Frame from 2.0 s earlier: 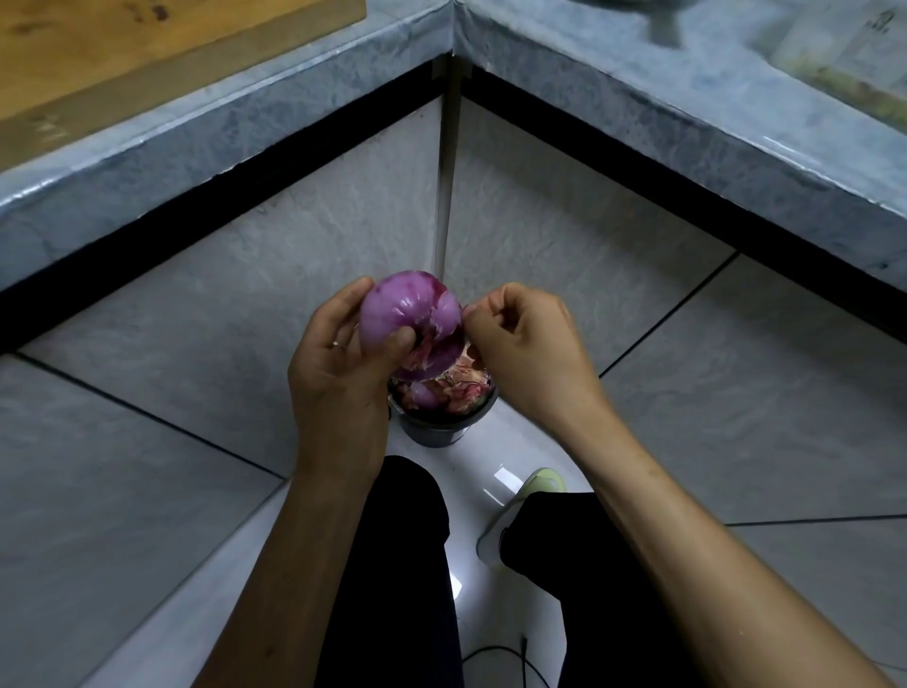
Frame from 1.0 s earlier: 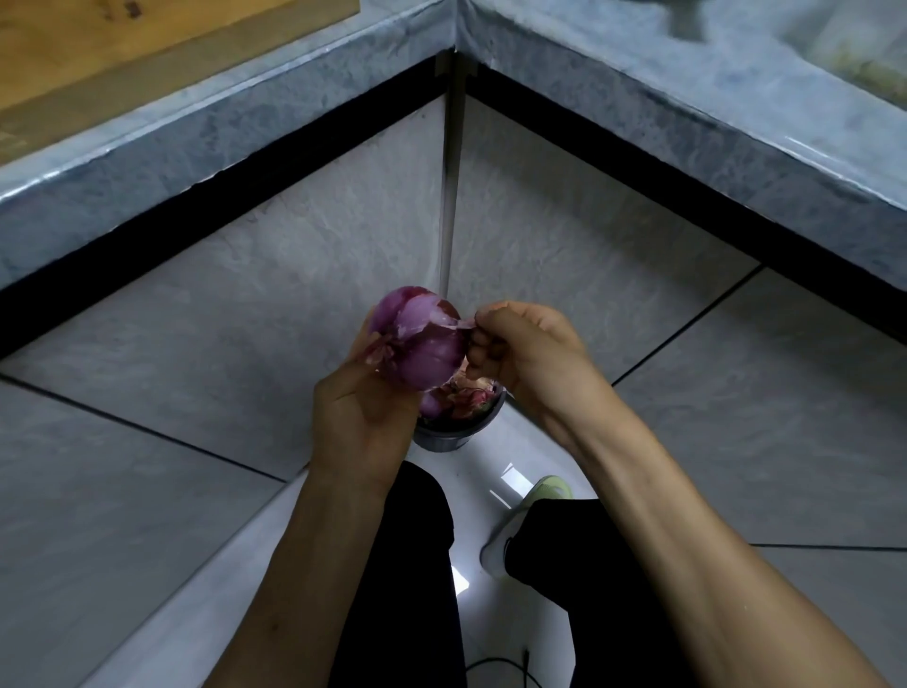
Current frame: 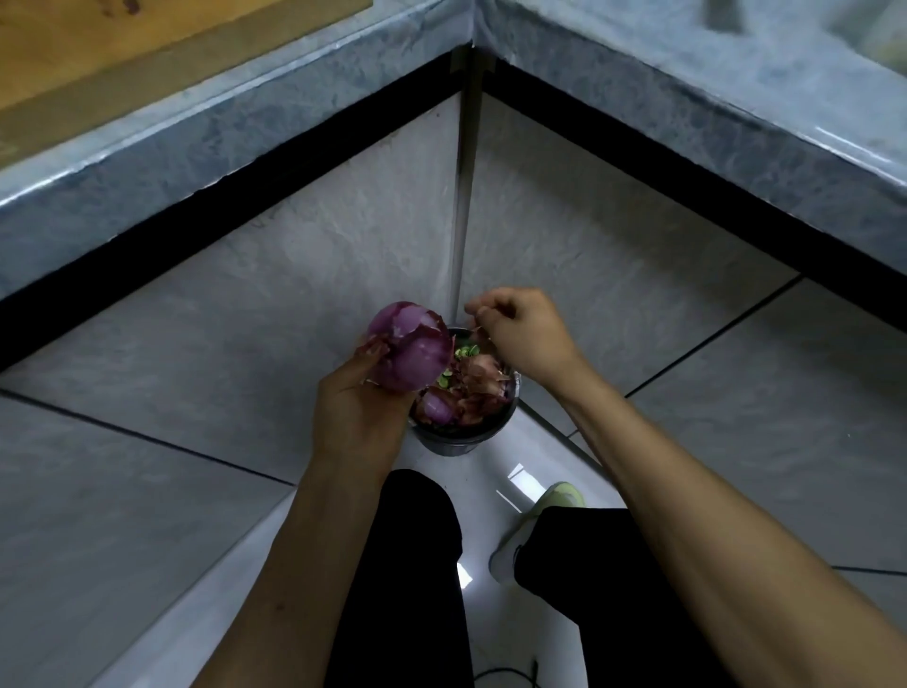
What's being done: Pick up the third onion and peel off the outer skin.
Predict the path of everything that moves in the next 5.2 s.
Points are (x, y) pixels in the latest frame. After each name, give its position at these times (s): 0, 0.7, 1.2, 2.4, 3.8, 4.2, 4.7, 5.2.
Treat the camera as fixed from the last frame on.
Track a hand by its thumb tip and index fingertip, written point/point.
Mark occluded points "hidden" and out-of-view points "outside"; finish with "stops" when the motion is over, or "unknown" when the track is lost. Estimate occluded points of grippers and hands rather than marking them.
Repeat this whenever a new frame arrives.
red onion: (408, 346) (429, 336) (406, 345) (409, 361) (426, 353) (427, 355) (414, 364) (404, 360)
left hand: (391, 347)/(399, 337) (419, 342)/(421, 314) (391, 347)/(396, 330) (391, 359)/(390, 314) (439, 338)/(417, 315) (435, 338)/(413, 316) (396, 341)/(416, 338) (394, 336)/(398, 333)
right hand: (481, 307)/(467, 320) (487, 311)/(487, 336) (470, 306)/(489, 336) (460, 355)/(456, 364) (474, 336)/(471, 345) (475, 328)/(485, 371) (476, 313)/(484, 349) (475, 314)/(475, 327)

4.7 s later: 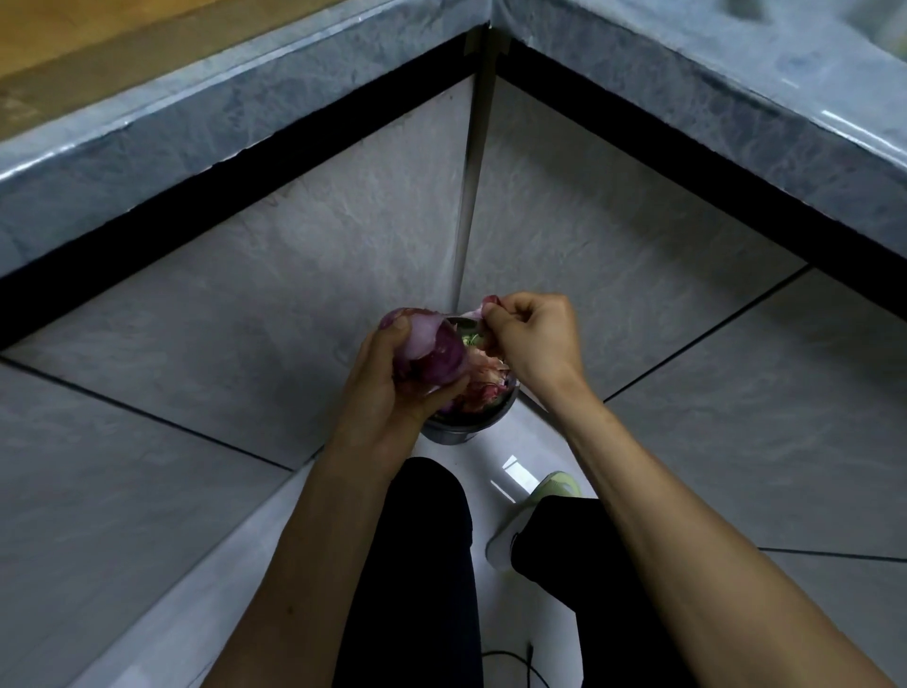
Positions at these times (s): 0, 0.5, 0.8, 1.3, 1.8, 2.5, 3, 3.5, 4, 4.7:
red onion: (424, 348) (413, 344) (438, 341) (456, 313) (457, 321) (444, 312) (458, 311) (452, 309) (451, 318) (449, 318)
left hand: (408, 323)/(424, 323) (404, 319)/(406, 317) (428, 310)/(430, 318) (475, 353)/(430, 300) (464, 367)/(425, 305) (454, 358)/(408, 296) (468, 358)/(420, 296) (465, 356)/(410, 290) (463, 363)/(409, 300) (472, 361)/(403, 307)
right hand: (485, 299)/(492, 335) (483, 300)/(481, 314) (463, 342)/(461, 314) (496, 328)/(502, 292) (507, 343)/(496, 314) (491, 324)/(477, 320) (529, 336)/(496, 322) (511, 317)/(493, 321) (507, 337)/(507, 350) (501, 327)/(493, 354)

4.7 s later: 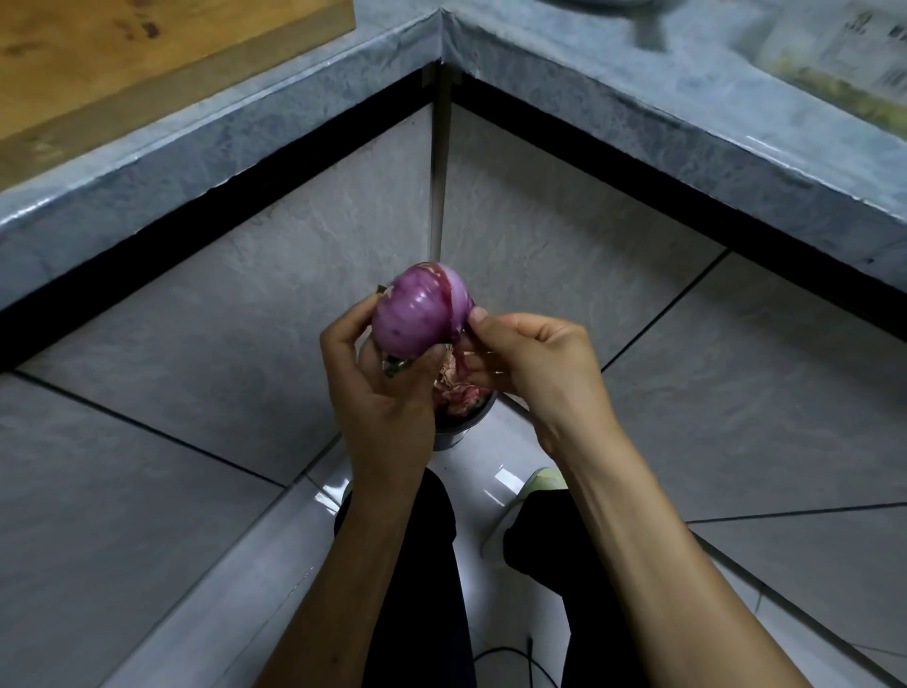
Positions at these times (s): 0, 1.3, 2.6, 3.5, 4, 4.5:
red onion: (422, 311) (441, 303) (442, 320) (434, 340) (427, 339) (424, 340)
left hand: (445, 348)/(380, 303) (461, 338)/(400, 298) (452, 343)/(415, 316) (428, 314)/(426, 314) (448, 319)/(413, 314) (449, 319)/(413, 316)
right hand: (468, 316)/(462, 340) (478, 306)/(470, 340) (481, 316)/(489, 308) (476, 333)/(470, 321) (473, 336)/(465, 344) (464, 331)/(460, 314)

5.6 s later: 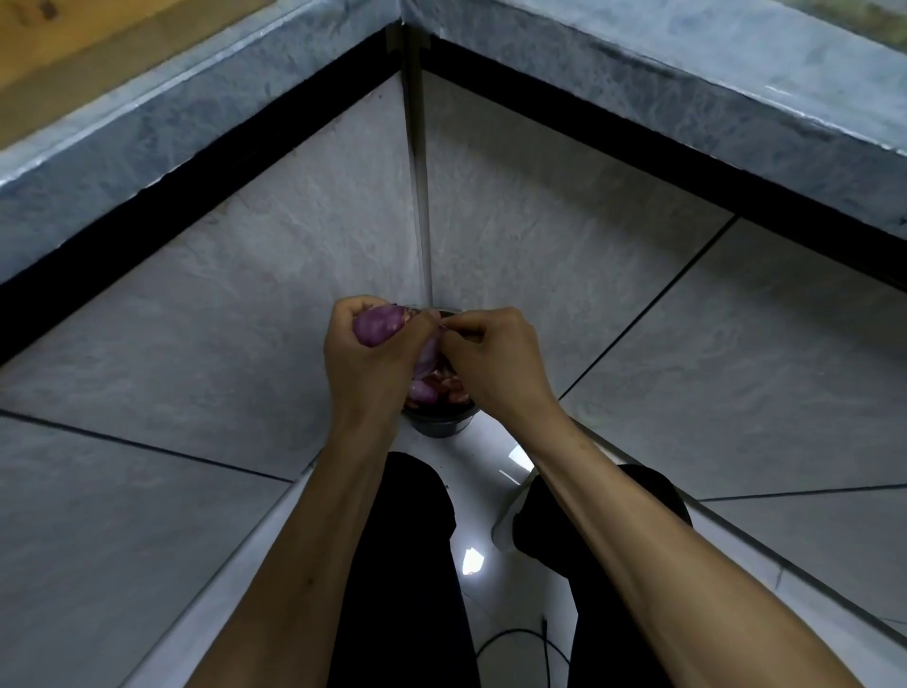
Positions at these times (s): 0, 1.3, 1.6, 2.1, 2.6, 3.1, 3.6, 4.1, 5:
red onion: (398, 336) (372, 333) (385, 344) (421, 340) (408, 332) (399, 363) (405, 370) (405, 391) (411, 347)
left hand: (429, 319)/(391, 315) (377, 291)/(370, 308) (369, 327)/(394, 321) (426, 316)/(424, 304) (437, 358)/(394, 275) (431, 402)/(403, 292) (436, 405)/(414, 319) (441, 409)/(437, 354) (424, 341)/(397, 296)
right hand: (451, 336)/(430, 340) (472, 298)/(458, 296) (437, 337)/(434, 315) (454, 337)/(454, 301) (452, 311)/(447, 299) (433, 346)/(414, 336) (443, 351)/(432, 356) (440, 362)/(438, 358) (454, 344)/(475, 338)

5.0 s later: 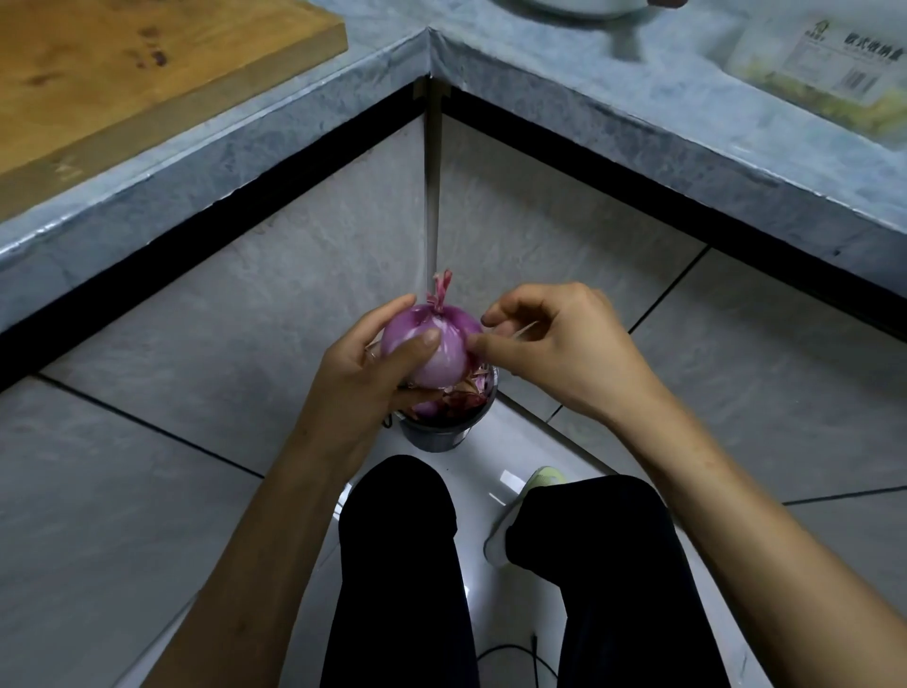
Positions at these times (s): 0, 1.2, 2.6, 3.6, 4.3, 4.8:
red onion: (432, 345) (430, 354) (442, 367) (441, 362) (421, 358) (425, 372)
left hand: (446, 337)/(419, 302) (456, 359)/(418, 312) (469, 383)/(436, 323) (462, 378)/(418, 328) (408, 354)/(399, 342) (438, 356)/(434, 352)
right hand: (472, 341)/(489, 337) (486, 352)/(491, 365) (498, 352)/(510, 361) (475, 340)/(473, 350) (466, 368)/(466, 376) (460, 374)/(462, 380)

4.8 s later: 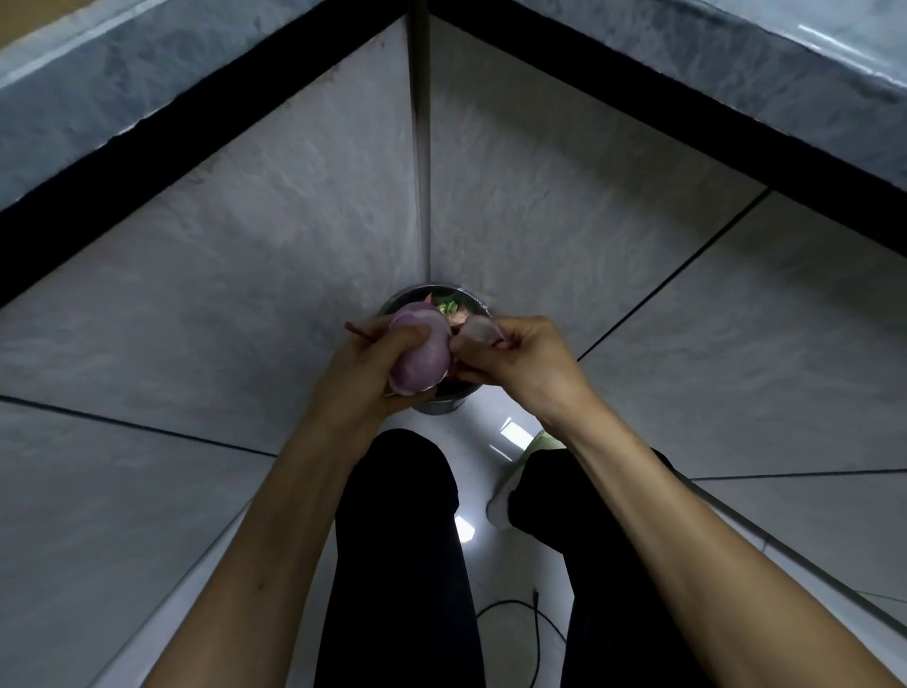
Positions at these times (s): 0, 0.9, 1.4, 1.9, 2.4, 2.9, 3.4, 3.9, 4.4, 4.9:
red onion: (417, 349) (413, 346) (366, 346) (365, 346) (389, 329) (384, 319) (377, 322) (376, 328) (393, 323) (302, 303)
left hand: (430, 331)/(427, 323) (416, 319)/(429, 322) (367, 311)/(381, 321) (365, 310)/(380, 316) (388, 294)/(404, 302) (385, 285)/(397, 296) (381, 290)/(391, 302) (378, 299)/(390, 310) (371, 281)/(397, 316) (227, 283)/(305, 303)
right hand: (457, 351)/(459, 359) (478, 335)/(449, 320) (479, 329)/(471, 329) (457, 311)/(444, 310) (458, 299)/(464, 293) (450, 280)/(452, 279) (459, 288)/(460, 279) (459, 283)/(451, 283) (428, 349)/(402, 277) (353, 344)/(355, 261)

